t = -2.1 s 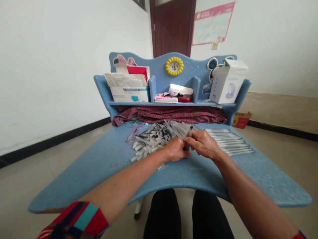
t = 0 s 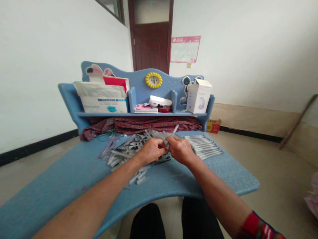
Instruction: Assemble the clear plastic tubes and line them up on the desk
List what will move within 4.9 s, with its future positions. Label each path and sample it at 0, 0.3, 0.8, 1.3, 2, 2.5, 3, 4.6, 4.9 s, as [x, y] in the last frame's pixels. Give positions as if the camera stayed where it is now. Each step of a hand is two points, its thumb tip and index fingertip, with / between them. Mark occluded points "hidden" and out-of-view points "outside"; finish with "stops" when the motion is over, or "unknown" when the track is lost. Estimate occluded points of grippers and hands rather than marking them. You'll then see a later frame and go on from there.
clear plastic pen tube: [172, 135] [182, 137] [194, 138] stops
left hand: [170, 151]/[163, 152] [171, 146]/[166, 152] [170, 154]/[167, 158] [169, 159]/[168, 162] [159, 150]/[160, 152] [156, 150]/[156, 153] [158, 156]/[159, 157] [155, 122]/[153, 124] [151, 120]/[150, 122]
right hand: [171, 144]/[167, 142] [187, 145]/[185, 145] [205, 141]/[203, 140] [204, 140]/[200, 141] [184, 149]/[182, 149] [170, 151]/[172, 148] [171, 145]/[172, 145] unknown

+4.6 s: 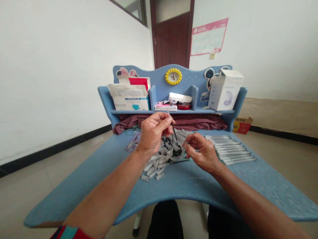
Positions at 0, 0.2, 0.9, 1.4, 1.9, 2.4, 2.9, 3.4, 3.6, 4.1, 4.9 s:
clear plastic pen tube: hidden [183, 153] [182, 153] [185, 147] [187, 151] [185, 145] [182, 142] [183, 145] [186, 146] stops
thin black pen refill: [173, 127] [173, 129] [176, 128] [185, 136] hidden hidden hidden hidden hidden hidden hidden
left hand: [174, 119]/[172, 120] [171, 117]/[169, 118] [178, 122]/[176, 122] [188, 137]/[187, 137] [191, 143]/[188, 139] [189, 149]/[189, 148] [186, 145]/[184, 144] [186, 148]/[185, 147] [187, 149]/[185, 148] [188, 152]/[186, 151] [188, 153]/[185, 151]

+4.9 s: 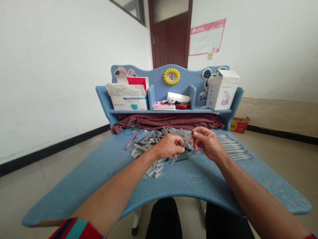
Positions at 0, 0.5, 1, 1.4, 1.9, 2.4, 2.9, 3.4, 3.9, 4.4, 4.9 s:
left hand: [186, 152]/[183, 150] [186, 151]/[183, 150] [184, 153]/[182, 150] [183, 155]/[182, 152] [182, 156]/[181, 154] [181, 155]/[180, 154] [181, 156]/[180, 154] [181, 155]/[180, 153] [181, 152]/[181, 152] [185, 149]/[183, 148] [164, 161]/[164, 163]
right hand: [193, 134]/[193, 133] [192, 135]/[193, 134] [192, 137]/[191, 136] [191, 140]/[195, 146] [190, 139]/[195, 149] [191, 139]/[195, 148] [190, 139]/[196, 150] [190, 139]/[195, 149] [189, 136]/[197, 149] [187, 138]/[190, 145] [189, 137]/[193, 142]

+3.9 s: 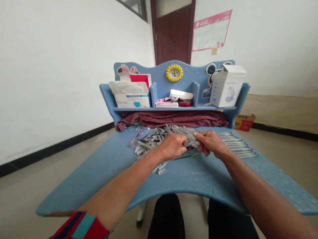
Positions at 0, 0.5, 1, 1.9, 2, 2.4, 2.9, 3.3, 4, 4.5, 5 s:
clear plastic pen tube: [189, 144] [190, 143] [189, 144] [192, 139] [193, 137] [194, 137] [196, 136] [196, 140] [194, 145] [193, 141] [196, 132]
left hand: [184, 149]/[183, 149] [187, 146]/[185, 145] [167, 158]/[166, 159] [176, 151]/[178, 153] [178, 150]/[180, 151] [184, 150]/[184, 150] [187, 151]/[185, 149] [191, 159]/[187, 156] [193, 164]/[192, 161] [192, 155]/[187, 153] [193, 148]/[186, 147]
right hand: [192, 134]/[200, 146] [190, 135]/[192, 142] [192, 134]/[196, 140] [197, 129]/[200, 134] [198, 128]/[200, 133] [197, 130]/[197, 133] [198, 129]/[198, 133] [195, 134]/[197, 138] [191, 144]/[194, 146] [194, 132]/[199, 139] [194, 140]/[190, 140]

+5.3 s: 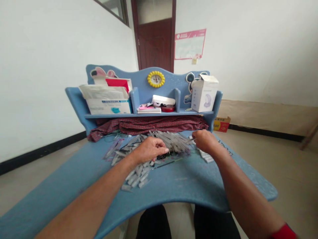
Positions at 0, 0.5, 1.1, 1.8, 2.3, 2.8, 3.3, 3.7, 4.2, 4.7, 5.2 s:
left hand: [169, 151]/[165, 153] [160, 152]/[155, 156] [146, 155]/[147, 157] [141, 158]/[142, 160] [141, 156]/[144, 158] [143, 154]/[144, 157] [147, 149]/[149, 149] [150, 146]/[153, 146] [152, 146]/[157, 143] [159, 149]/[159, 147] [155, 150]/[157, 148]
right hand: [197, 140]/[194, 139] [211, 142]/[207, 142] [196, 148]/[194, 146] [169, 162]/[168, 163] [171, 162]/[170, 161] [172, 153]/[171, 153] [170, 153]/[170, 153] [166, 151]/[170, 150] [173, 148]/[174, 148] [173, 146]/[175, 148] [180, 166]/[177, 170]

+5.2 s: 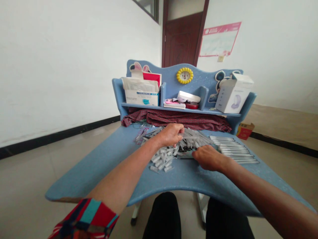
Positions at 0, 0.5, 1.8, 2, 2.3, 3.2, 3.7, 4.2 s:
clear plastic pen tube: [188, 135] [187, 136] [194, 131] [198, 132] [197, 132] [206, 126] [206, 131] [197, 144]
thin black pen refill: [189, 158] [211, 145] [206, 127] hidden hidden hidden hidden hidden
left hand: [181, 139]/[182, 138] [180, 140]/[183, 139] [191, 137]/[189, 132] [195, 137]/[192, 134] [193, 135]/[191, 133] [194, 139]/[198, 139] [194, 142]/[197, 141] [197, 157]/[199, 153]
right hand: [201, 158]/[197, 162] [226, 150]/[224, 152] [202, 135]/[204, 136] [198, 132]/[198, 133] [201, 127]/[201, 131] [209, 121]/[211, 123] [208, 126]/[210, 129] [196, 139]/[199, 143]

